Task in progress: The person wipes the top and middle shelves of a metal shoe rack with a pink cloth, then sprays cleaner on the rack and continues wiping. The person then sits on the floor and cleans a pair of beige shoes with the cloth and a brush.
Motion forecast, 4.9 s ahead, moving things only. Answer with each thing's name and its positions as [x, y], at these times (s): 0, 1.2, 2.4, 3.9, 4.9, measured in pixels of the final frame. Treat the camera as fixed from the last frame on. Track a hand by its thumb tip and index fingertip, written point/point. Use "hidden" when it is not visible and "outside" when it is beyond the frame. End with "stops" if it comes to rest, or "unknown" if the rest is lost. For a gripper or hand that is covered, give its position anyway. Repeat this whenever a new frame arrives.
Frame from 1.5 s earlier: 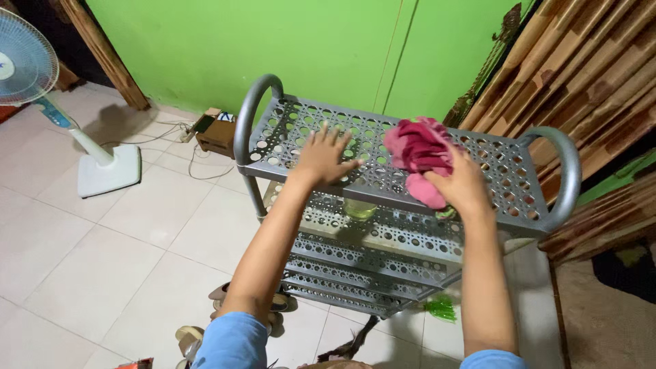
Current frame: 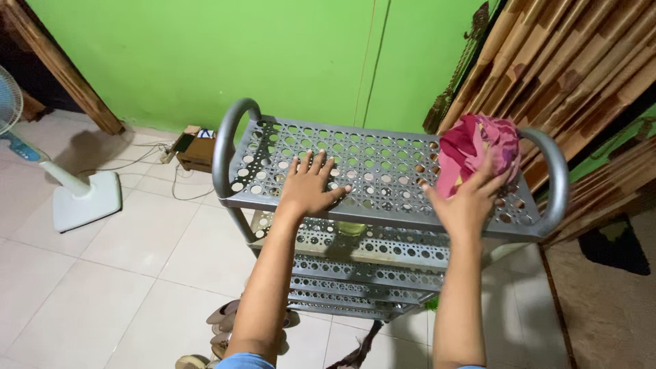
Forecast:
pink cloth: [478, 153] [462, 149] [452, 150] [495, 154] [466, 144]
left hand: [346, 189]/[330, 158] [344, 172]/[325, 141] [344, 186]/[331, 156] stops
right hand: [431, 186]/[500, 147] [442, 183]/[459, 138] [432, 185]/[444, 147] [461, 186]/[497, 152] [453, 180]/[468, 141]

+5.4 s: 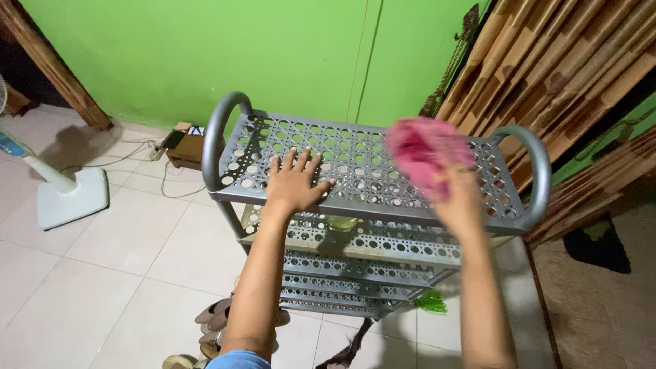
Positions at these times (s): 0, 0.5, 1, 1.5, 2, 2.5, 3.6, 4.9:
pink cloth: [428, 153] [489, 160] [483, 140] [484, 161] [476, 178] [479, 145] [461, 148] [362, 139]
left hand: [332, 182]/[319, 153] [382, 179]/[377, 157] [413, 194]/[405, 166] [413, 195]/[405, 166] [416, 198]/[408, 169] [413, 196]/[404, 168] [345, 190]/[328, 158] [339, 193]/[328, 166]
right hand: [433, 186]/[441, 145] [475, 205]/[497, 162] [474, 173]/[498, 145] [474, 192]/[493, 174] [465, 213]/[477, 188] [471, 169]/[490, 141] [443, 181]/[465, 150] [350, 172]/[364, 135]

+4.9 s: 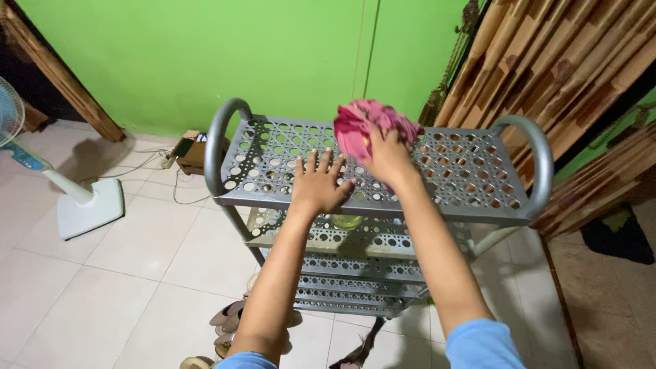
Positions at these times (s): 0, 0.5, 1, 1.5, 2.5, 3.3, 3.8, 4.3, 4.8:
pink cloth: [374, 127] [387, 171] [373, 126] [381, 165] [334, 149] [333, 152] [322, 122] [276, 181] [258, 128]
left hand: [353, 181]/[341, 155] [346, 183]/[337, 155] [342, 182]/[335, 157] [343, 183]/[335, 160] [301, 183]/[288, 158] [301, 183]/[288, 160] [286, 185]/[277, 152] [229, 179]/[216, 170] [228, 182]/[215, 178]
right hand: [364, 160]/[377, 122] [382, 214]/[385, 176] [362, 161]/[370, 126] [371, 204]/[381, 167] [323, 187]/[333, 150] [314, 189]/[329, 159] [303, 156]/[316, 129] [287, 222]/[283, 183] [250, 160]/[247, 132]

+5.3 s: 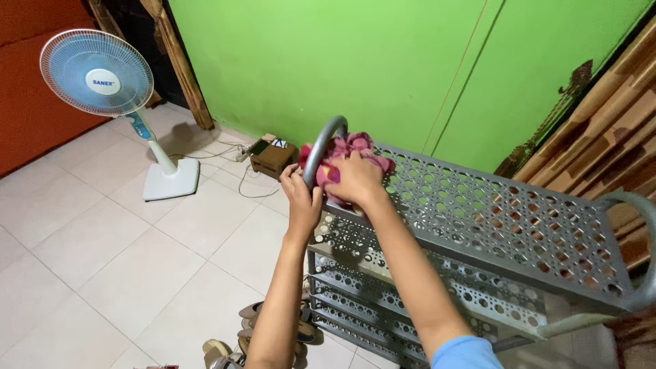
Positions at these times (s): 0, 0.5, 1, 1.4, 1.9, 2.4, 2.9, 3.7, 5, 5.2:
pink cloth: [346, 162] [339, 148] [341, 140] [353, 159] [346, 136] [356, 164] [343, 136] [349, 140] [361, 172] [359, 169]
right hand: [330, 187]/[333, 163] [323, 180]/[328, 158] [322, 159]/[329, 143] [325, 182]/[334, 164] [325, 153]/[333, 139] [322, 192]/[334, 170] [320, 154]/[328, 141] [327, 163]/[334, 144] [329, 202]/[341, 176] [323, 196]/[337, 172]

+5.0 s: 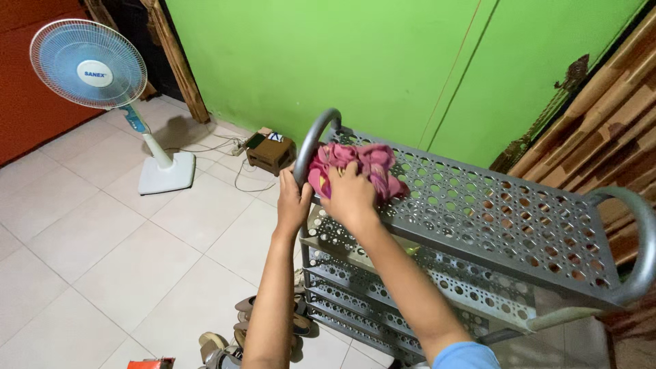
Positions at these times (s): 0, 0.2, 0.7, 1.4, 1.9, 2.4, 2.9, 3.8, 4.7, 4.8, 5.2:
pink cloth: [356, 170] [353, 167] [344, 157] [343, 148] [347, 166] [342, 158] [337, 145] [338, 152] [402, 157] [395, 164] [467, 208]
left hand: [307, 183]/[298, 167] [306, 184]/[296, 167] [302, 184]/[294, 168] [302, 185]/[294, 170] [300, 187]/[289, 172] [303, 189]/[293, 172] [304, 189]/[294, 172] [300, 188]/[289, 172] [305, 184]/[288, 167] [308, 184]/[287, 161] [417, 176]/[407, 144]
right hand: [323, 200]/[336, 174] [318, 194]/[331, 170] [310, 177]/[320, 159] [314, 167]/[325, 148] [311, 187]/[323, 164] [315, 187]/[324, 166] [316, 166]/[324, 150] [310, 166]/[320, 151] [381, 186]/[396, 160] [384, 199]/[398, 168] [472, 240]/[488, 199]

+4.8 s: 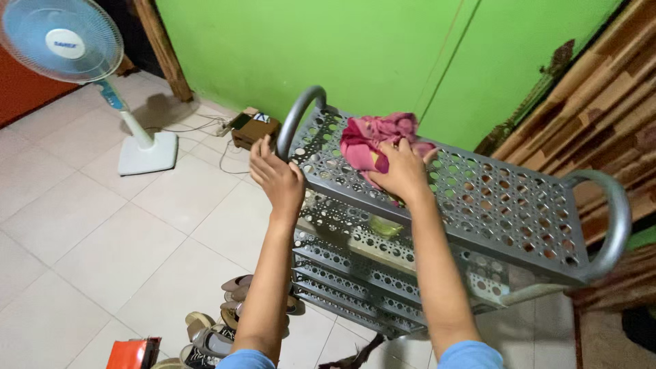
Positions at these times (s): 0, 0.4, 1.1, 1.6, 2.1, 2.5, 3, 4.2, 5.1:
pink cloth: [379, 141] [448, 183] [423, 160] [559, 173] [594, 165] [521, 176] [563, 156] [512, 173] [393, 150]
left hand: [294, 161]/[272, 137] [401, 153]/[391, 121] [400, 180]/[396, 155] [409, 175]/[398, 149] [461, 189]/[455, 160] [472, 198]/[466, 166] [470, 197]/[466, 170] [470, 174]/[461, 140] [378, 154]/[371, 130]
right hand: [369, 176]/[382, 145] [451, 214]/[467, 175] [428, 204]/[439, 165] [534, 206]/[559, 179] [558, 200]/[582, 171] [524, 218]/[539, 185] [545, 192]/[577, 162] [487, 211]/[512, 179] [404, 195]/[413, 159]

